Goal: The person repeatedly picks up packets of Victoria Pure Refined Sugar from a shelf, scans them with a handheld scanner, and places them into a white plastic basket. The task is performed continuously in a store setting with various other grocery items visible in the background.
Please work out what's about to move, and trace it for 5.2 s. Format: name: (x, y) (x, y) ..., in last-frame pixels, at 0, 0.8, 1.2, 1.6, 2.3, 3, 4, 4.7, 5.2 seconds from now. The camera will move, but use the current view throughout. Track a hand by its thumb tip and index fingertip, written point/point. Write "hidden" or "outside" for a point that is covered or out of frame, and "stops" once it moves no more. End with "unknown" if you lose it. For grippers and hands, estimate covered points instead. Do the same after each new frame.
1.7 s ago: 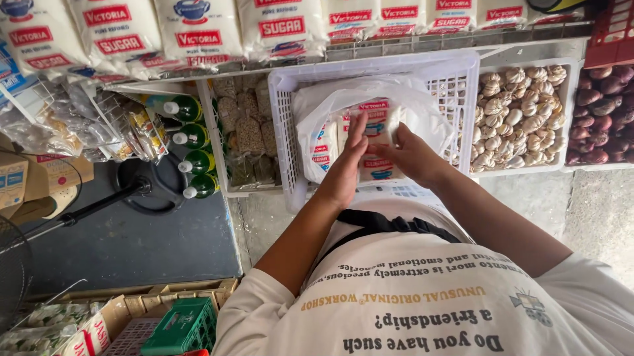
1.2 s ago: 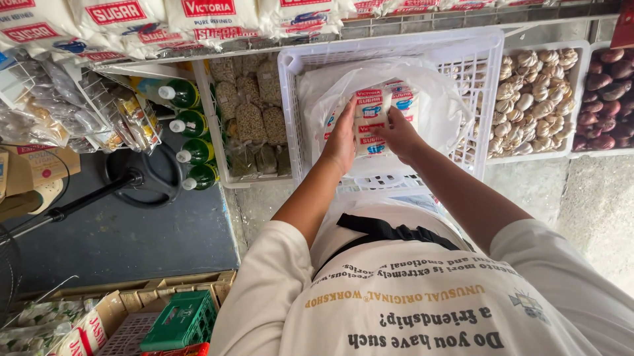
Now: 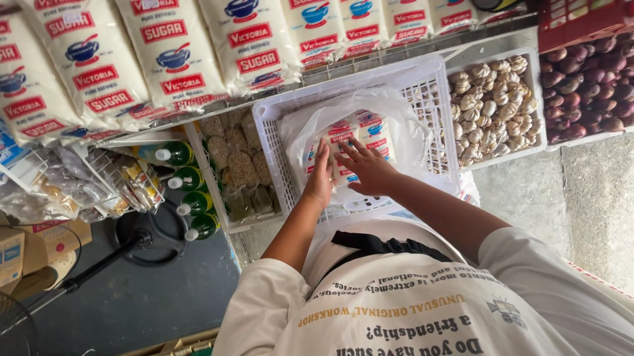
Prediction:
black, grey and yellow cloth: (498, 5) (498, 5) outside outside (415, 8) (411, 44) (361, 96) (421, 112) (419, 48)
small Victoria sugar packet: (343, 150) (340, 113) stops
small Victoria sugar packet: (406, 18) (406, 18) (406, 18) (406, 18) (406, 18) (386, 112) (335, 87) (363, 91) (365, 103)
left hand: (324, 148)/(323, 140) (350, 68)/(371, 69) (362, 43)/(374, 51) (367, 42)/(380, 49) (361, 43)/(386, 35) (345, 94)/(389, 80) (305, 86)/(349, 74) (337, 103)/(354, 85) (320, 95)/(352, 77)
right hand: (353, 186)/(338, 153) (467, 25)/outside (454, 9)/outside (427, 3)/outside (420, 46)/outside (403, 81)/(413, 23) (364, 150)/(367, 95) (414, 98)/(406, 85) (405, 66)/(417, 27)

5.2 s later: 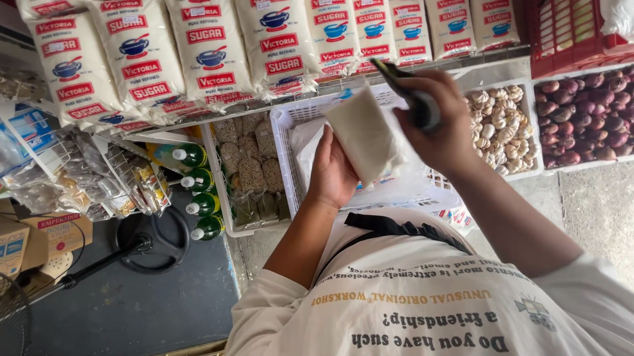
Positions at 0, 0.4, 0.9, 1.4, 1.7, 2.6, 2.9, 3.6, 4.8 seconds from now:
black, grey and yellow cloth: (411, 96) (353, 148) (397, 174) (497, 1) (500, 24) (500, 24) hidden hidden outside
small Victoria sugar packet: (365, 135) (363, 119) (360, 127) (360, 121) (366, 114) (370, 156) (370, 159) (371, 151) (395, 133)
left hand: (327, 126)/(355, 112) (313, 129)/(357, 130) (316, 122)/(351, 108) (321, 122)/(343, 110) (325, 116)/(352, 105) (343, 153)/(347, 145) (348, 149)/(358, 148) (357, 145)/(356, 144) (450, 24)/(462, 39)
right hand: (400, 109)/(410, 80) (358, 184)/(344, 163) (398, 173)/(389, 156) (475, 22)/outside (440, 49)/(450, 26) (378, 150)/(368, 144) (374, 150)/(373, 142) (375, 151)/(382, 134) outside

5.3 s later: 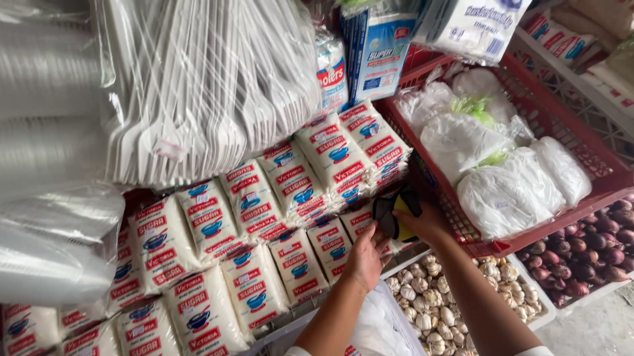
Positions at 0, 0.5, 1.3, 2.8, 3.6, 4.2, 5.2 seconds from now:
black, grey and yellow cloth: (396, 216) (398, 215) outside outside outside outside outside
left hand: (371, 227)/(380, 220) (370, 237)/(375, 225) outside/(346, 352) outside outside outside outside
right hand: (394, 213)/(409, 200) (395, 215)/(412, 197) outside/(372, 345) outside outside outside outside

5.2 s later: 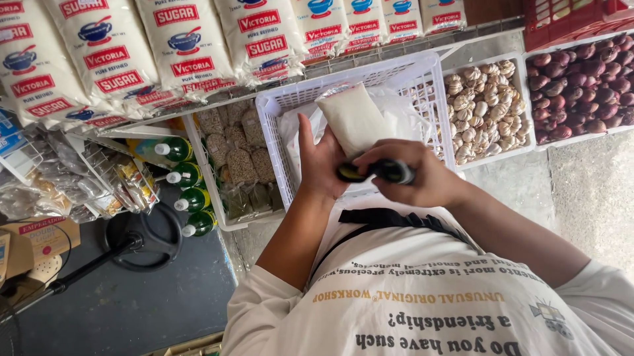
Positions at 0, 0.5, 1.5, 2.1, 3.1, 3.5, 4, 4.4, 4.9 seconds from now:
black, grey and yellow cloth: (378, 171) (389, 155) (353, 179) (347, 183) (452, 122) (455, 78) (437, 58) (426, 45) (434, 106)
small Victoria sugar packet: (355, 121) (361, 123) (322, 153) (317, 151) (301, 158) stops
small Victoria sugar packet: (443, 14) (443, 14) (443, 14) (443, 14) (443, 14) (443, 14) (443, 14) outside (437, 28)
left hand: (296, 117)/(355, 104) (331, 116)/(357, 96) (304, 156)/(292, 159) (304, 150)/(295, 144) (369, 93)/(391, 94) (391, 35)/(399, 45) (378, 32)/(376, 44) (373, 37)/(376, 46) (378, 53)/(398, 54)
right hand: (380, 185)/(364, 163) (369, 175)/(373, 115) (336, 158)/(331, 152) (332, 171)/(330, 164) (481, 83)/(448, 87) (484, 43)/(466, 45) (441, 23)/(433, 23) (429, 25)/(429, 16) (425, 80)/(419, 71)

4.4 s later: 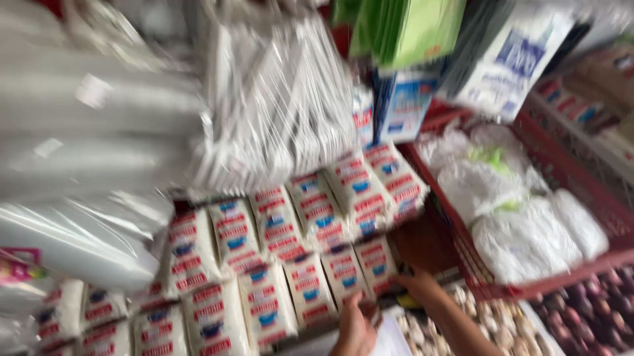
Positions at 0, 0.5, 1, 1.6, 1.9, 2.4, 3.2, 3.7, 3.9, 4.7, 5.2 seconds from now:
black, grey and yellow cloth: (401, 292) outside (421, 328) outside outside outside outside outside outside outside outside
small Victoria sugar packet: (376, 265) (363, 315) outside outside outside outside outside outside outside outside outside
left hand: (359, 295)/(365, 299) (350, 329)/(370, 321) outside/(367, 354) outside outside outside outside outside outside outside outside
right hand: (394, 278)/(393, 269) (397, 343)/(392, 331) (415, 318)/(411, 309) outside outside outside outside outside outside outside outside

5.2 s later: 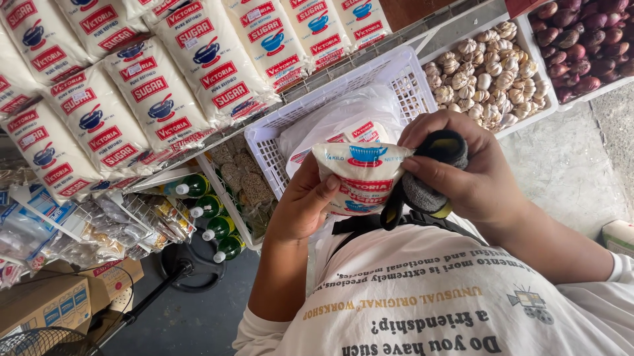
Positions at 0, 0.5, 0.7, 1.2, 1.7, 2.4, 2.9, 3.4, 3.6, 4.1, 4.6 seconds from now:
black, grey and yellow cloth: (431, 178) (434, 144) (404, 161) (391, 166) (424, 92) (334, 168) (411, 68) hidden hidden hidden hidden
small Victoria sugar packet: (362, 176) (359, 171) (362, 161) (356, 143) (351, 152) (350, 139) (339, 152) (348, 165) (349, 164) (357, 151) (351, 159)
left hand: (333, 179)/(341, 143) (330, 169)/(338, 135) (337, 155)/(343, 128) (364, 155)/(336, 121) (309, 147)/(360, 125) (331, 156)/(368, 142) (313, 155)/(338, 132) (334, 166)/(345, 154) (334, 163)/(344, 154) (364, 163)/(349, 138) (350, 167)/(337, 143)
right hand: (411, 166)/(414, 149) (444, 122)/(422, 106) (388, 169)/(384, 119) (378, 147)/(371, 131) (424, 88)/(420, 59) (340, 215)/(317, 196) (418, 46)/(411, 40) (444, 2)/outside (449, 1)/outside (359, 154)/(354, 157) (360, 166)/(354, 152)

